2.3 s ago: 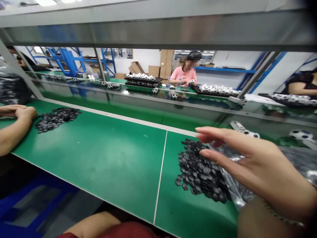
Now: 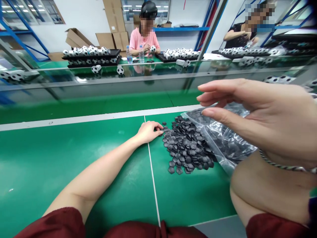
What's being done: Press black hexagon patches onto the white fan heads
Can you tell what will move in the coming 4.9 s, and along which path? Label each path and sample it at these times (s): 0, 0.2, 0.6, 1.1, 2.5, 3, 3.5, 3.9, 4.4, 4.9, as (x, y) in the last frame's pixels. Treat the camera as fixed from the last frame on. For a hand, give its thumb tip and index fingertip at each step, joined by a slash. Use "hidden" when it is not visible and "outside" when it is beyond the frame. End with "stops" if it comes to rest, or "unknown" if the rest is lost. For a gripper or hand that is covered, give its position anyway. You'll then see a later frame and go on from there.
right hand: (205, 109)/(198, 90) (197, 109)/(192, 91) (176, 121)/(172, 111) (170, 129)/(166, 124) (172, 133)/(170, 131) (174, 126)/(174, 127) (173, 131)/(172, 129) (171, 130)/(170, 128) (170, 128)/(168, 126) (167, 128)/(166, 127)

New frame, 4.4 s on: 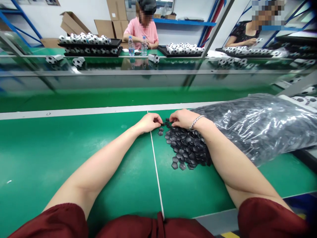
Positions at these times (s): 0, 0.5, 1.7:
left hand: (161, 126)/(163, 125) (164, 128)/(164, 125) (161, 137)/(163, 132)

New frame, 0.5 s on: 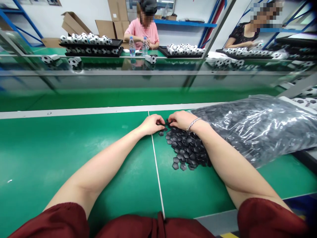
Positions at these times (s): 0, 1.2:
left hand: (165, 128)/(164, 126) (162, 137)/(164, 132)
right hand: (171, 125)/(169, 124) (176, 131)/(174, 128)

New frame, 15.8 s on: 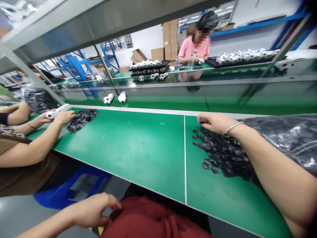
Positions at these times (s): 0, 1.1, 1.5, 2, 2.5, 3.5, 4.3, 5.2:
white soccer-ball handheld fan: (122, 97) (137, 102) (141, 103) (158, 131) (161, 133) (160, 132) (161, 132) (162, 131)
black hexagon patch: (203, 122) (197, 115) (194, 112) (181, 125) (173, 136) (168, 139) (169, 140) (162, 139)
right hand: (204, 124)/(199, 124) (204, 108)/(200, 108) (192, 114)/(191, 112) (181, 126)/(182, 126) (175, 136)/(175, 137) (170, 140)/(168, 124) (172, 140)/(169, 126) (195, 131)/(196, 131)

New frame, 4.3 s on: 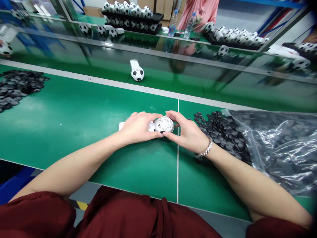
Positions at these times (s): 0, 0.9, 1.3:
black hexagon patch: (162, 132) (153, 129) (153, 128)
left hand: (164, 134)/(163, 117) (147, 121)/(163, 116) (147, 126)/(163, 116)
right hand: (165, 134)/(164, 114) (189, 120)/(188, 119) (190, 115)/(184, 113)

